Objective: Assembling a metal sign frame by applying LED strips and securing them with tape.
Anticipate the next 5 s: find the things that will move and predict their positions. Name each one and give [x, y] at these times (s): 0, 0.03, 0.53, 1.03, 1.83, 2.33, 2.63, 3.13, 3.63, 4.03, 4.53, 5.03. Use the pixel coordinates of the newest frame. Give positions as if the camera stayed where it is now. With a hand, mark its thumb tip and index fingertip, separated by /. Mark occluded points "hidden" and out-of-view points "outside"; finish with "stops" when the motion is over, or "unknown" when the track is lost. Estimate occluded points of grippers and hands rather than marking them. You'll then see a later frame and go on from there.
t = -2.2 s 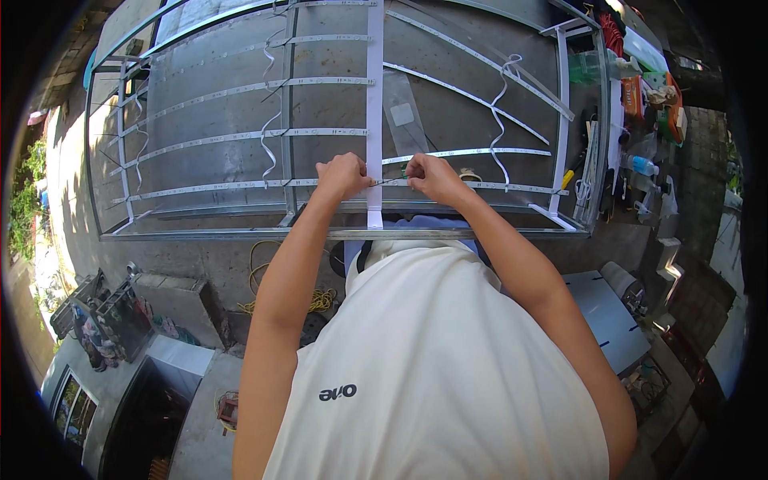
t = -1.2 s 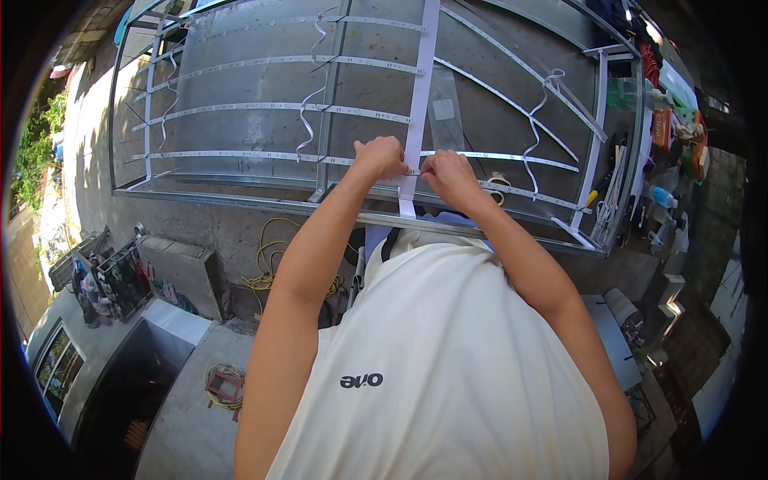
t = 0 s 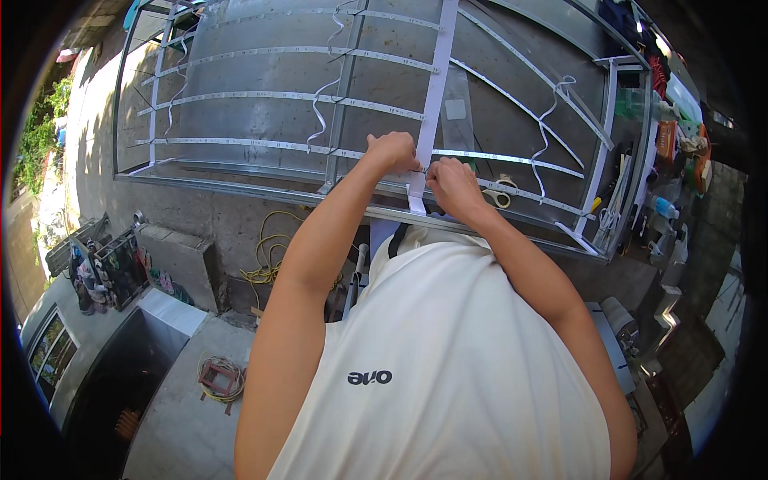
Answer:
left hand: [415, 172]/[409, 162] [415, 172]/[408, 162] [414, 171]/[408, 161] [416, 172]/[409, 163] [417, 170]/[409, 166] [414, 168]/[409, 163] [414, 171]/[409, 165] [421, 168]/[413, 164] [419, 171]/[413, 161] [417, 173]/[411, 158] [399, 151]/[395, 139] [397, 152]/[395, 141]
right hand: [431, 182]/[432, 180] [430, 182]/[431, 181] [423, 185]/[423, 183] [431, 192]/[435, 180] [430, 178]/[433, 176] [422, 181]/[423, 179] [421, 181]/[423, 180] [506, 139]/[504, 140] [524, 162]/[520, 160] [530, 174]/[526, 171] [535, 176]/[531, 172] [476, 180]/[473, 173]

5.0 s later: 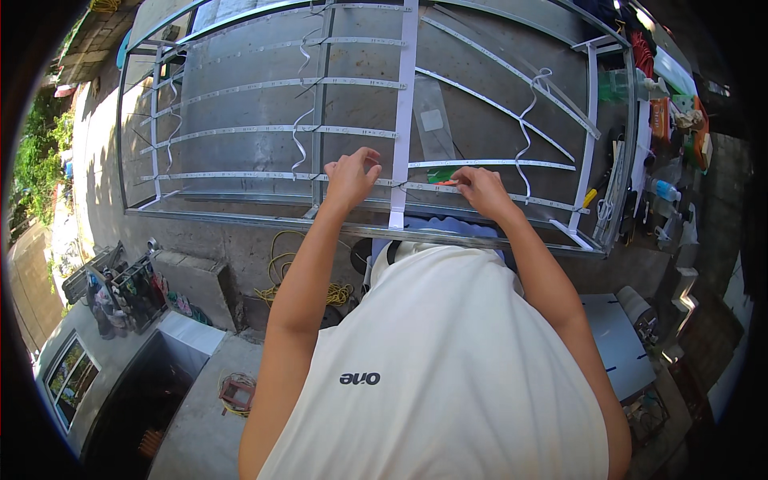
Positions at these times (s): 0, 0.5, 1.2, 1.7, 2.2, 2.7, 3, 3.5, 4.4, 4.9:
left hand: [378, 169]/[376, 159] [376, 170]/[373, 156] [360, 180]/[362, 168] [353, 178]/[351, 174] [362, 173]/[357, 168] [366, 170]/[362, 163] [354, 168]/[350, 161] [348, 229]/[336, 221] [501, 252]/[502, 245] [614, 256]/[626, 234]
right hand: [459, 188]/[456, 180] [460, 186]/[457, 179] [492, 191]/[490, 186] [522, 208]/[518, 204] [490, 218]/[488, 216] [501, 196]/[504, 194] [517, 199]/[518, 196] [670, 250]/[669, 251] [692, 239]/[692, 240] [719, 249]/[718, 242]

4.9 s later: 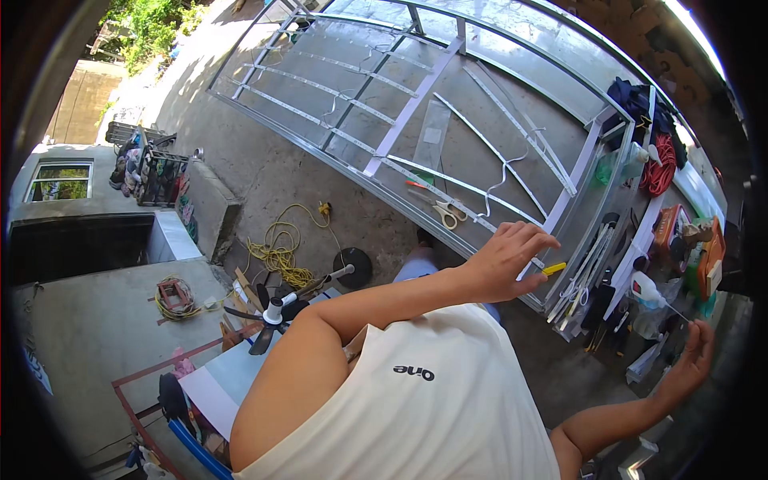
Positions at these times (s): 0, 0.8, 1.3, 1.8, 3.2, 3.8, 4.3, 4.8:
small white glue bottle: [648, 289] [418, 154] [430, 152] [451, 154] [435, 156] stops
left hand: [540, 276]/[555, 246] [440, 190]/[440, 139] [394, 162]/[395, 137] [384, 172]/[368, 185] [387, 173]/[377, 189] stops
right hand: [695, 330]/[696, 325] [424, 178]/[435, 159] [430, 171]/[438, 160] [454, 171]/[457, 159] [444, 172]/[442, 161] stops

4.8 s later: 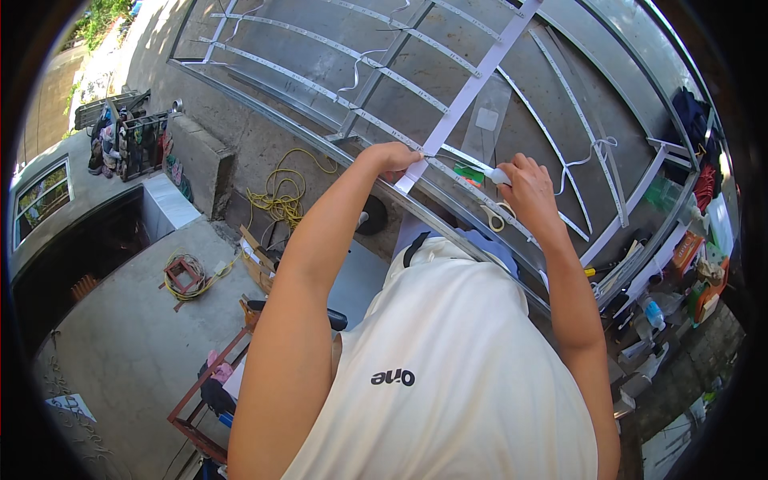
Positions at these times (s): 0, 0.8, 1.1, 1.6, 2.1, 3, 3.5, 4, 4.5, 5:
small white glue bottle: [499, 176] [499, 177] [510, 180] [532, 166] [512, 155] stops
left hand: [427, 156]/[408, 170] [425, 156]/[405, 170] [423, 155]/[410, 166] [418, 154]/[404, 169] [416, 154]/[394, 169] [418, 154]/[396, 165] [417, 154]/[397, 162] [395, 150]/[382, 148] [427, 148]/[423, 144] [444, 181]/[443, 175]
right hand: [504, 186]/[502, 171] [504, 186]/[501, 172] [513, 191]/[511, 173] [530, 172]/[536, 160] [510, 162]/[514, 149] [546, 197]/[561, 178] [554, 217]/[572, 201] [569, 239]/[586, 228] [608, 282]/[620, 278] [618, 292]/[626, 285]

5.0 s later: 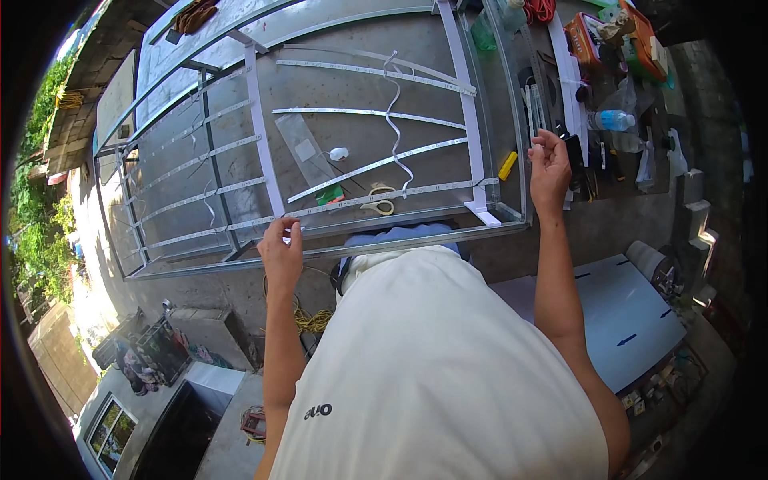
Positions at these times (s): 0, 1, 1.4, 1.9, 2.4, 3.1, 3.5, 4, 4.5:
left hand: [296, 224]/[295, 221] [299, 223]/[303, 216] [305, 217]/[309, 213] [295, 212]/[301, 207] [340, 182]/[338, 169] [351, 180]/[345, 168] [351, 150]/[354, 144] [337, 132]/[318, 120] [375, 166]/[375, 157]
right hand: [537, 146]/[538, 132] [416, 108]/[411, 98] [423, 118]/[418, 109] [417, 112]/[413, 107] [397, 118]/[396, 109] [392, 125]/[392, 118] [390, 123]/[390, 114] [378, 119]/[377, 111] [395, 111]/[395, 102]

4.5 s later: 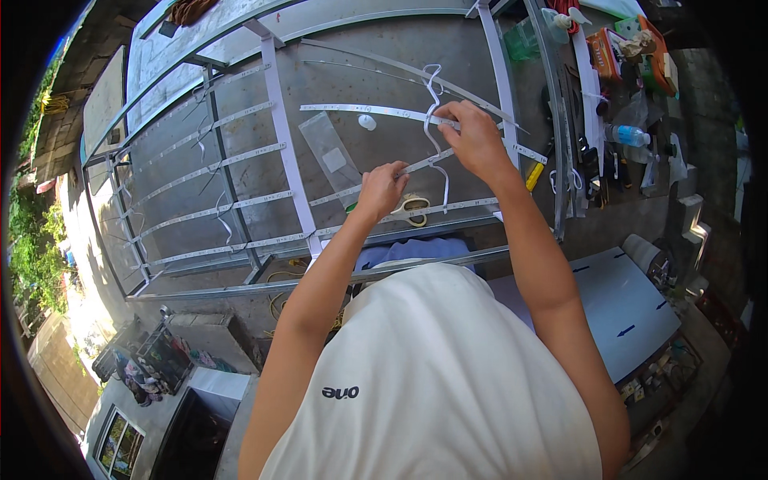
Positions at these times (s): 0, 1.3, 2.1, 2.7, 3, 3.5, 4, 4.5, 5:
rigid white LED strip: [409, 169] [388, 180] [396, 185] [402, 174] [404, 168] [406, 165] [406, 167] stops
rigid white LED strip: [428, 118] [416, 127] [409, 147] [415, 138] [414, 134] [405, 124] [415, 125] [412, 127] [403, 136]
left hand: [407, 176]/[405, 166] [404, 184]/[412, 172] [380, 196]/[385, 185] [396, 182]/[403, 172] [398, 176]/[406, 164] [403, 176]/[413, 160] [404, 177]/[413, 159] [378, 147]/[356, 125] [377, 122]/[378, 116]
right hand: [442, 126]/[441, 115] [431, 132]/[428, 121] [391, 149]/[386, 141] [430, 140]/[423, 134] [436, 136]/[430, 128] [434, 120]/[427, 115] [452, 128]/[442, 117] [450, 134]/[441, 123] [462, 141]/[451, 131]

